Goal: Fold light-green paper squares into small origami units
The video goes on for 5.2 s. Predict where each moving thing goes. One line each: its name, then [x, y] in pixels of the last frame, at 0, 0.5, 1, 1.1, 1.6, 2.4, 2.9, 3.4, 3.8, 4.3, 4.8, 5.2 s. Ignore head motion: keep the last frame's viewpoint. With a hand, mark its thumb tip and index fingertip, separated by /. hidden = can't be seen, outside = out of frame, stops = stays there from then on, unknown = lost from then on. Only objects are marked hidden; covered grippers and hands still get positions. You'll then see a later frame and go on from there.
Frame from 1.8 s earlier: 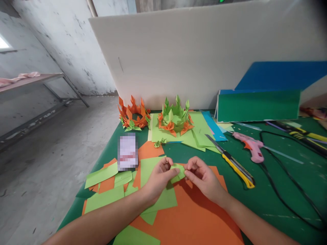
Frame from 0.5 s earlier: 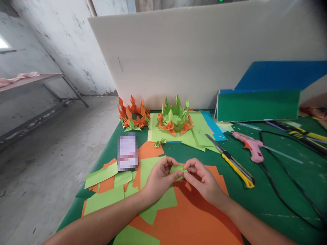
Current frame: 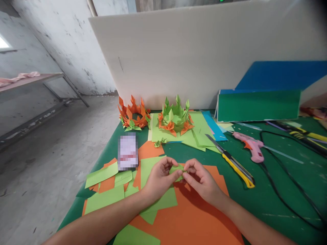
small light-green folded origami paper: [178, 171] [179, 172] [181, 166] [181, 166] [181, 168] [180, 168] [180, 169] [180, 172] [181, 174] [183, 174] [183, 176] [181, 173]
left hand: [184, 170]/[177, 167] [182, 169]/[178, 166] [182, 170]/[178, 159] [182, 170]/[179, 159] [181, 172]/[180, 162] [181, 172]/[176, 163] [181, 170]/[172, 163] [182, 175]/[182, 168] [183, 176]/[184, 170] [183, 170]/[179, 170] [182, 171]/[178, 169] [180, 165]/[180, 166]
right hand: [183, 172]/[186, 173] [185, 169]/[186, 171] [187, 167]/[186, 165] [187, 168]/[184, 165] [185, 169]/[187, 173] [185, 170]/[187, 172] [184, 170]/[186, 169] [186, 172]/[186, 175] [187, 174]/[189, 177] [185, 172]/[187, 175] [183, 170]/[188, 172] [185, 170]/[181, 172]

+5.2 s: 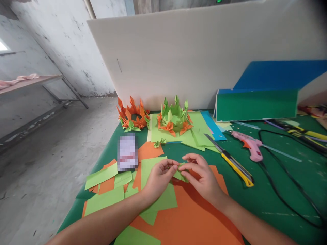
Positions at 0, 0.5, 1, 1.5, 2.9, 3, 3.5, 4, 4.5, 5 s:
left hand: [179, 165]/[179, 166] [178, 166]/[181, 167] [178, 167]/[182, 167] [185, 177]/[182, 166] [184, 173]/[191, 174] [183, 173]/[192, 176] [184, 173]/[194, 174] [185, 173]/[195, 174] [182, 168]/[189, 170] [182, 171]/[180, 176]
right hand: [184, 170]/[180, 172] [179, 180]/[179, 174] [179, 183]/[181, 177] [183, 175]/[182, 177] [186, 170]/[191, 177] [186, 170]/[191, 177] [187, 171]/[192, 179] [187, 171]/[192, 178] [186, 167]/[187, 165] [185, 171]/[186, 167]

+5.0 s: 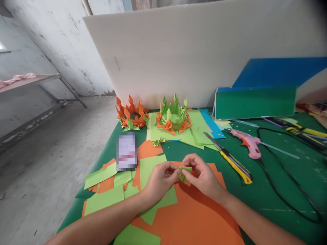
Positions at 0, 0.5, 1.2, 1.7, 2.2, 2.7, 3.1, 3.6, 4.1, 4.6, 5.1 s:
small light-green folded origami paper: [184, 174] [182, 168] [179, 168] [177, 166] [178, 167] [178, 167] [180, 166] [181, 166] [182, 168] [180, 168] [179, 168]
left hand: [181, 169]/[179, 174] [179, 164]/[176, 169] [181, 165]/[177, 171] [179, 162]/[178, 171] [180, 165]/[181, 171] [185, 172]/[183, 170] [182, 169]/[180, 166] [180, 165]/[176, 168] [181, 168]/[178, 170] [182, 169]/[175, 168] [182, 169]/[179, 170]
right hand: [183, 169]/[185, 165] [185, 170]/[185, 158] [185, 168]/[183, 171] [183, 173]/[177, 172] [184, 170]/[184, 174] [184, 169]/[186, 170] [182, 167]/[184, 166] [183, 168]/[186, 168] [184, 169]/[187, 171] stops

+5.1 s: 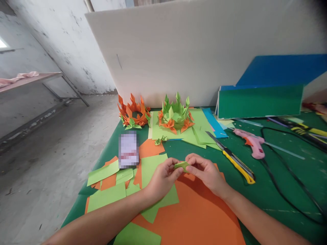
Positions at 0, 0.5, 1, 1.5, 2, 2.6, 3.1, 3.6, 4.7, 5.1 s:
left hand: [184, 168]/[181, 169] [188, 173]/[180, 174] [183, 169]/[176, 168] [184, 165]/[184, 163] [181, 163]/[183, 163] [186, 168]/[186, 165] [184, 166]/[184, 168] unknown
right hand: [186, 166]/[189, 170] [185, 174]/[186, 179] [184, 176]/[188, 175] [182, 173]/[185, 172] [185, 169]/[185, 167] [188, 164]/[193, 170] [187, 164]/[191, 170] [187, 166]/[192, 170] [189, 165]/[184, 165] [187, 167]/[181, 166]

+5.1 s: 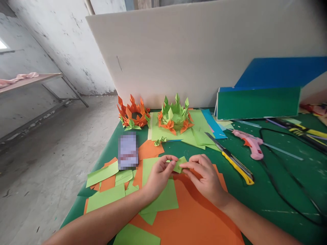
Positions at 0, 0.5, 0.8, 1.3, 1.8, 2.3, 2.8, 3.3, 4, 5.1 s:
small light-green folded origami paper: [179, 165] [180, 166] [181, 167] [181, 168] [183, 167] [185, 169] [184, 165] [180, 165] stops
left hand: [178, 160]/[178, 161] [178, 163]/[178, 161] [179, 165]/[181, 164] [187, 172]/[188, 168] [185, 172]/[185, 167] [186, 173]/[188, 167] [183, 165]/[181, 162] [179, 162]/[177, 163] [183, 167]/[181, 163] [184, 166]/[182, 167]
right hand: [187, 168]/[181, 167] [184, 171]/[180, 169] [183, 171]/[182, 172] [185, 168]/[188, 174] [185, 169]/[187, 174] [185, 168]/[187, 163] [187, 167]/[188, 162] [184, 170]/[181, 168] [187, 169]/[186, 171] [185, 169]/[186, 169]

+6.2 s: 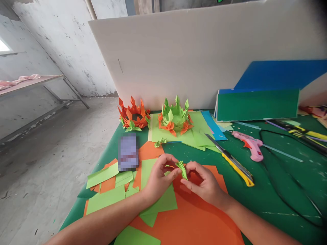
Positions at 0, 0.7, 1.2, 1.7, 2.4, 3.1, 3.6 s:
left hand: [180, 169]/[177, 165] [183, 176]/[182, 174] [187, 175]/[184, 170] [178, 169]/[177, 171] [182, 172]/[182, 170] [184, 170]/[177, 164] [181, 166]/[180, 161]
right hand: [183, 179]/[187, 178] [180, 183]/[189, 180] [182, 179]/[189, 176] [186, 170]/[186, 169] [183, 170]/[186, 170] [186, 168]/[191, 173] [188, 167]/[182, 165]

